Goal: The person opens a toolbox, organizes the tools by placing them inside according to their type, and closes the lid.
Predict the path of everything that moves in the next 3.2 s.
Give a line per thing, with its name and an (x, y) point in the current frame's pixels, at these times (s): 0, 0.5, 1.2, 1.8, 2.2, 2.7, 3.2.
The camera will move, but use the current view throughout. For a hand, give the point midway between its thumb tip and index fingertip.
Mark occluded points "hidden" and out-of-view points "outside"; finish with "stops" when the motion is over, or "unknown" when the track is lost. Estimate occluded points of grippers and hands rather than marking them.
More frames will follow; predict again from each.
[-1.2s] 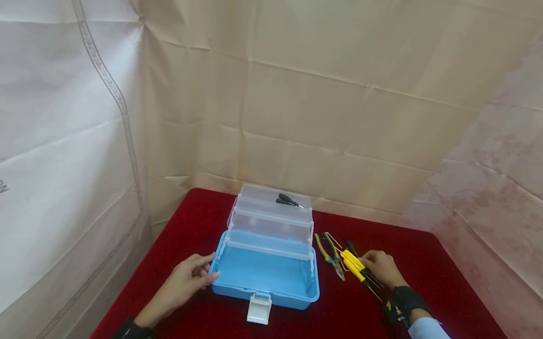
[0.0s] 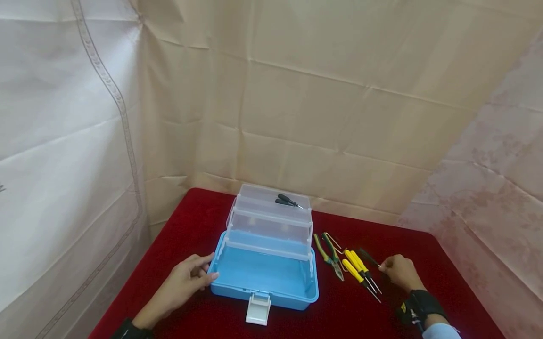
small dark green screwdriver: (372, 259) (375, 252) (362, 245) (356, 242) (353, 238) (351, 235) (347, 231)
right hand: (381, 270) (383, 264) (372, 256) (365, 252) (363, 249) (359, 244) (356, 240)

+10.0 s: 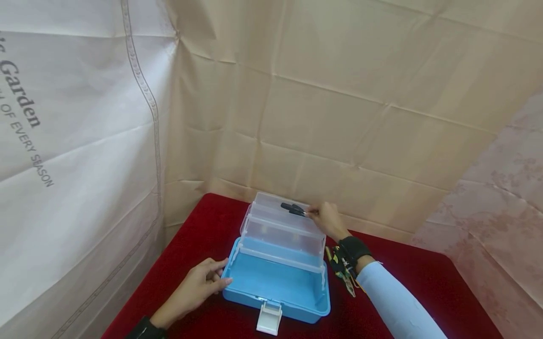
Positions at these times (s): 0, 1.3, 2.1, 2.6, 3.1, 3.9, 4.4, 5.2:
small dark green screwdriver: (294, 209) (283, 209) stops
yellow-handled screwdriver: hidden (366, 270) (378, 284) (382, 288) (386, 286) (383, 269) (379, 267) (376, 264)
right hand: (307, 213) (335, 228) (375, 287) (381, 295) (388, 292) (385, 276) (381, 273) (378, 269)

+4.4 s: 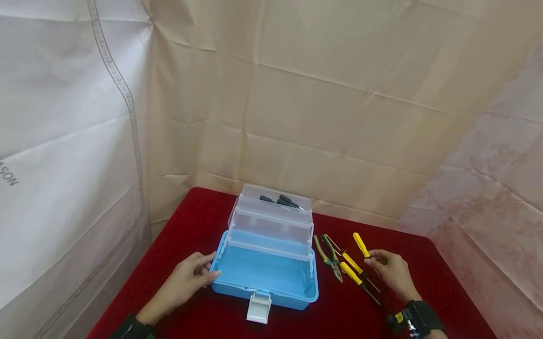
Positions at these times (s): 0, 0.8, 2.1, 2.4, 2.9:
yellow-handled screwdriver: (366, 252) (363, 250) (355, 246) (353, 245) hidden
right hand: (367, 258) (364, 254) (357, 250) (355, 249) unknown

